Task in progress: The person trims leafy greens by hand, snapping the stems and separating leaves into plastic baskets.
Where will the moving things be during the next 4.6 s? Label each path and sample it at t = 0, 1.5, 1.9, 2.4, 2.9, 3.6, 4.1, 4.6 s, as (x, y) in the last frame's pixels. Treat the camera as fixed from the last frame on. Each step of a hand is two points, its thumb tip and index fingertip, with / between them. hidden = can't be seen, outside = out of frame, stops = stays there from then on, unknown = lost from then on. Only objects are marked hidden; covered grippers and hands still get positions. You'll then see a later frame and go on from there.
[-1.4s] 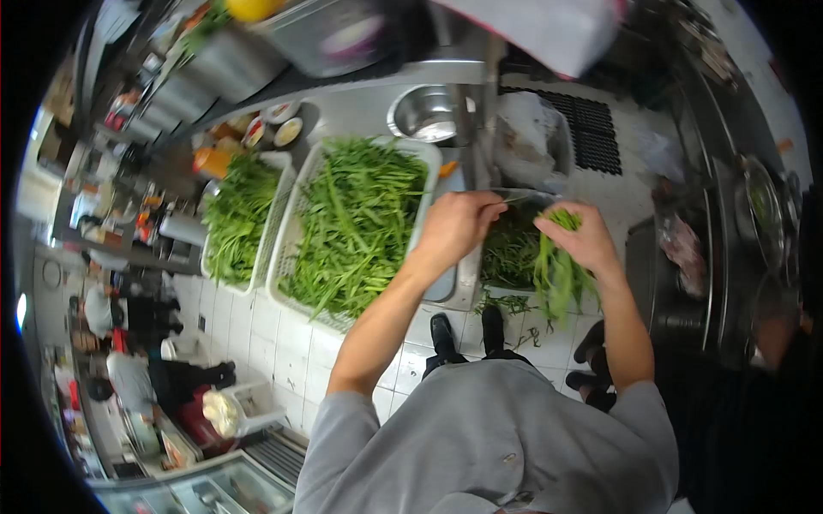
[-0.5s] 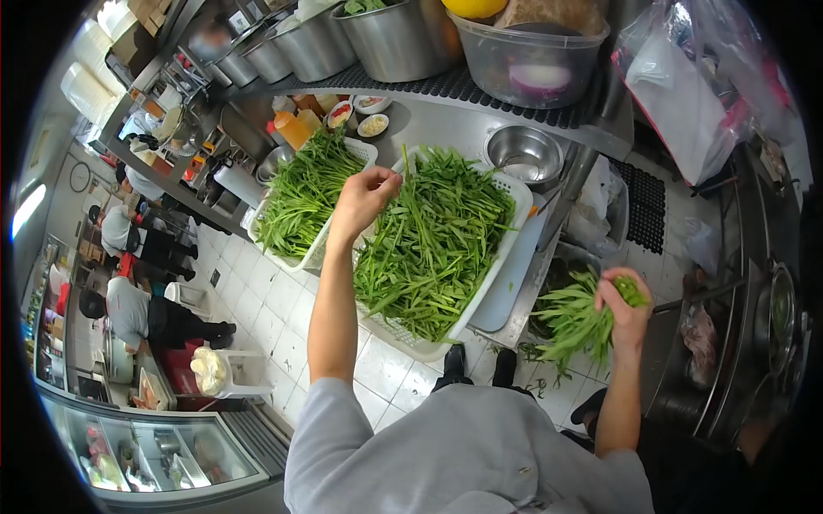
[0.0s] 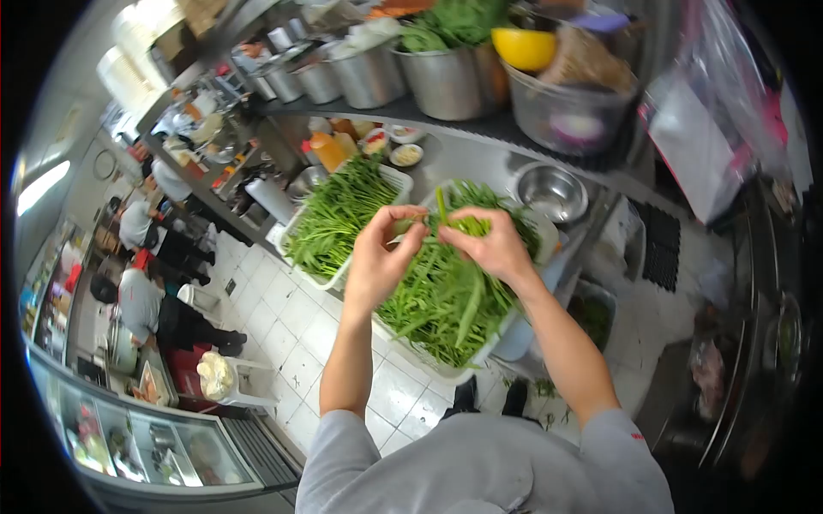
bunch of leafy green stems: (471, 263) (644, 391) (639, 368) (539, 309) (563, 305) (594, 310) (619, 394) (615, 379)
leafy green stem: hidden (410, 265) (394, 251) (493, 294) (523, 282) hidden hidden hidden
left hand: (421, 228)/(420, 216) (414, 265)/(410, 259) (395, 242)/(403, 237) (495, 281)/(505, 278) (476, 294)/(482, 291) (469, 281)/(472, 260) (415, 293)/(421, 283) (467, 275)/(467, 266)
right hand: (441, 237)/(445, 232) (675, 365)/(674, 360) (663, 335)/(669, 325) (514, 270)/(511, 263) (562, 259)/(554, 255) (616, 262)/(610, 259) (649, 362)/(647, 359) (640, 350)/(640, 343)

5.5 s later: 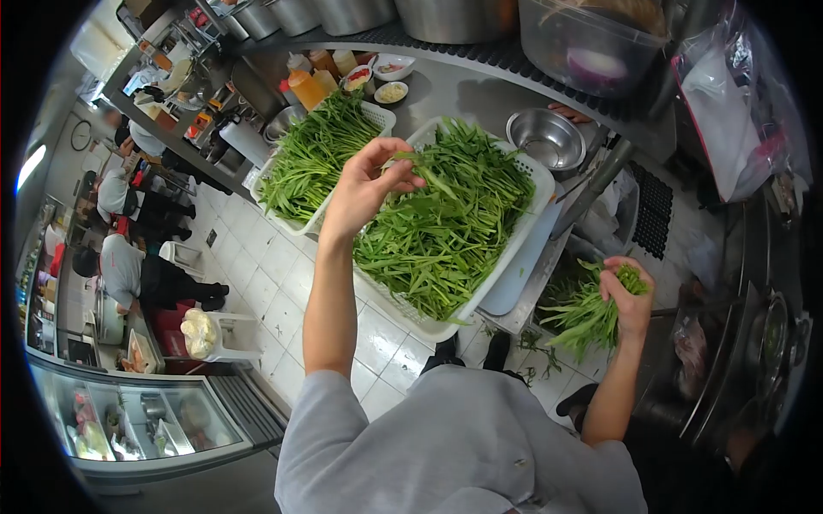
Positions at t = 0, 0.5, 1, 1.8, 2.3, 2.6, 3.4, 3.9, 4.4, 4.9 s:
bunch of leafy green stems: (597, 306) (623, 340) (621, 362) (609, 337) (594, 274) (585, 282) (630, 334) (643, 344) (642, 343) (629, 332)
leafy green sprig: (427, 173) (586, 261) hidden hidden hidden hidden hidden hidden hidden hidden
leafy green stem: hidden hidden (423, 177) (362, 146) (517, 218) (544, 224) (613, 280) hidden hidden hidden
left hand: (410, 163)/(413, 151) (522, 214)/(532, 199) (430, 173)/(428, 158) (335, 120)/(343, 111) (497, 181)/(495, 170) (546, 220)/(543, 211) (594, 267)/(601, 255) (636, 296)/(639, 293) (625, 302)/(637, 295) (612, 321)/(610, 315)
right hand: (605, 272)/(607, 261) (633, 309)/(638, 297) (640, 330)/(642, 322) (622, 306)/(625, 291) (564, 241)/(573, 226) (561, 244)/(567, 229) (621, 299)/(620, 299) (645, 303)/(639, 308) (638, 309)/(636, 311) (616, 322)/(623, 316)

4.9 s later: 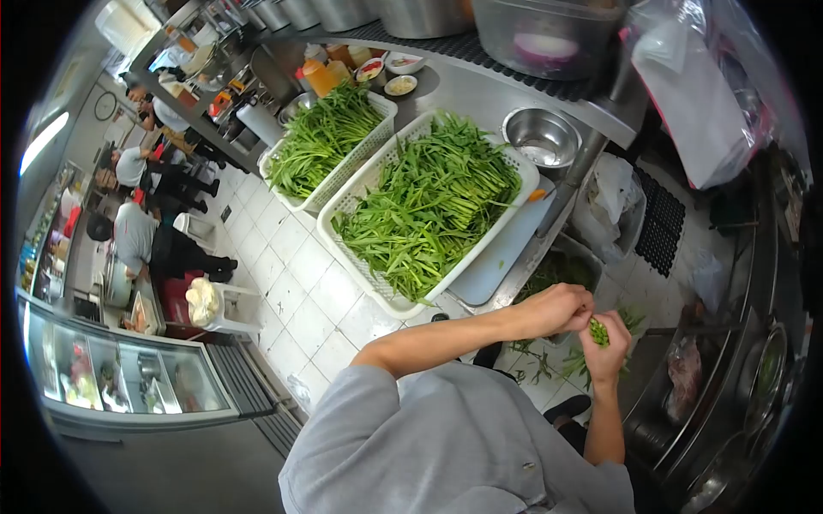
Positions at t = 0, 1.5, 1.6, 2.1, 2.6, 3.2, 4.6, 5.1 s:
bunch of leafy green stems: (601, 337) (422, 248) (426, 252) (456, 296) (500, 340) (579, 361) (578, 385) (573, 377)
left hand: (581, 321)/(579, 315) (394, 215)/(408, 203) (360, 202)/(374, 186) (409, 249)/(412, 239) (461, 317)/(465, 306) (548, 310)/(554, 297) (424, 228)/(423, 218) (333, 155)/(342, 151)
right hand: (587, 324)/(595, 318) (407, 197)/(414, 197) (412, 207)/(418, 206) (446, 255)/(450, 244) (485, 312)/(494, 305) (575, 334)/(582, 322) (616, 359)/(618, 354) (601, 355)/(613, 343)

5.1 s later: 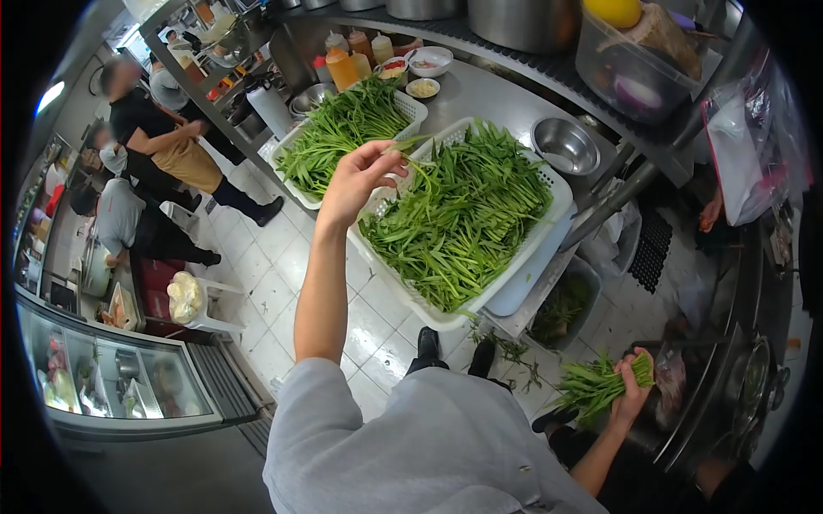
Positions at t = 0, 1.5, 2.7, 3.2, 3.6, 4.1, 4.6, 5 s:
bunch of leafy green stems: (603, 382) (588, 335) (626, 354) (634, 335) (624, 341) (603, 352) (602, 322) (562, 291)
leafy green stem: (411, 161) (465, 197) hidden hidden hidden hidden hidden hidden
leafy green stem: hidden hidden hidden hidden hidden hidden (473, 200) (552, 305)
left hand: (396, 151)/(402, 148) (451, 187)/(454, 190) (622, 269)/(631, 264) (621, 306)/(625, 308) (496, 273)/(502, 268) (475, 250)/(487, 245) (461, 171)/(465, 169) (540, 257)/(547, 253)
right hand: (628, 361)/(637, 350) (597, 296)/(599, 288) (632, 314)/(633, 323) (674, 297)/(666, 290) (661, 313)/(657, 311) (637, 323)/(637, 319) (613, 284)/(617, 274) (552, 243)/(553, 237)

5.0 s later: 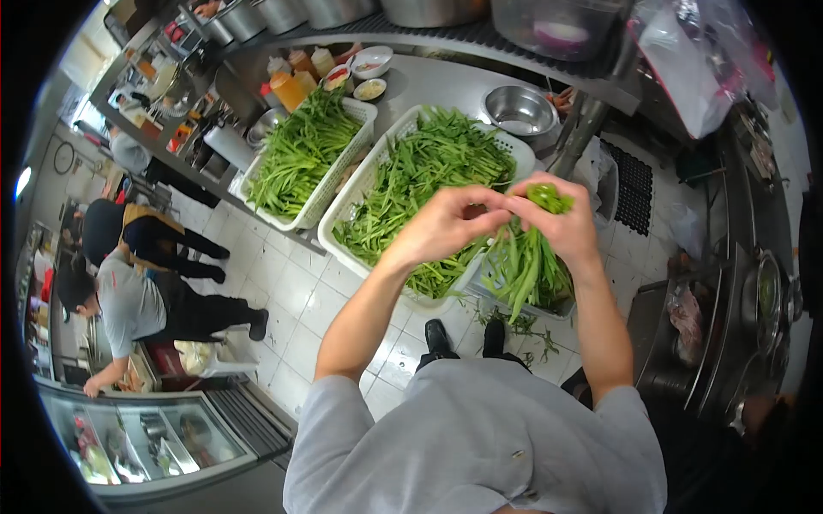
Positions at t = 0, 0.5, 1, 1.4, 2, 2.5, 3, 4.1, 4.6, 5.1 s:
bunch of leafy green stems: (535, 247) (591, 278) (571, 258) (528, 231) (586, 247) (610, 266) (591, 242) (606, 274) (621, 291) (562, 231)
leafy green stem: hidden hidden (383, 171) (472, 189) (583, 203) hidden hidden hidden hidden hidden
leafy green stem: hidden hidden hidden hidden hidden (427, 193) (368, 136) hidden hidden hidden
left hand: (504, 219)/(511, 214) (435, 236)/(436, 227) (347, 149)/(358, 141) (455, 173)/(468, 166) (521, 207)/(525, 194) (430, 193)/(428, 185) (352, 128)/(363, 119) (574, 251)/(574, 244) (457, 207)/(454, 201) (384, 111)/(371, 107)
right hand: (512, 201)/(512, 196) (626, 239)/(624, 234) (581, 219)/(586, 213) (481, 192)/(488, 182) (586, 193)/(584, 195) (610, 218)/(612, 214) (588, 191)/(590, 187) (586, 264)/(591, 254) (643, 260)/(641, 259) (545, 201)/(547, 194)

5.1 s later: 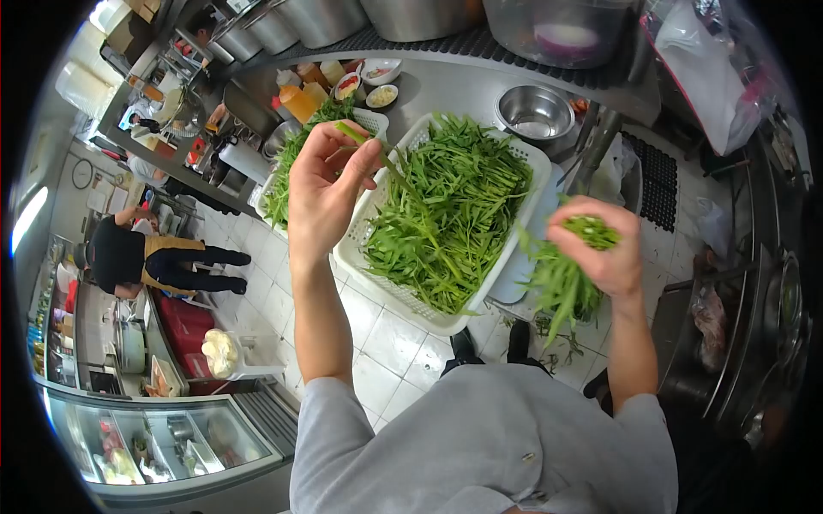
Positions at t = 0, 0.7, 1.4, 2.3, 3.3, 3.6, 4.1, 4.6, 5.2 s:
bunch of leafy green stems: (570, 263) (626, 234) (585, 276) (624, 296) (630, 335) (637, 312) (616, 328) (541, 252) (638, 291)
leafy green stem: hidden hidden (488, 206) (617, 263) hidden hidden hidden hidden hidden
left hand: (374, 145)/(362, 139) (443, 201)/(444, 192) (482, 201)/(486, 199) (621, 250)/(626, 229) (605, 299)/(606, 290) (602, 288)/(606, 278) (429, 204)/(422, 197) (479, 214)/(484, 206) (421, 250)/(430, 235)
right hand: (553, 231)/(555, 223) (649, 192)/(648, 175) (571, 231)/(572, 220) (632, 248)/(623, 245) (615, 301)/(620, 296) (618, 297)/(622, 290) (636, 293)/(636, 288) (512, 207)/(510, 190) (638, 243)/(648, 229)

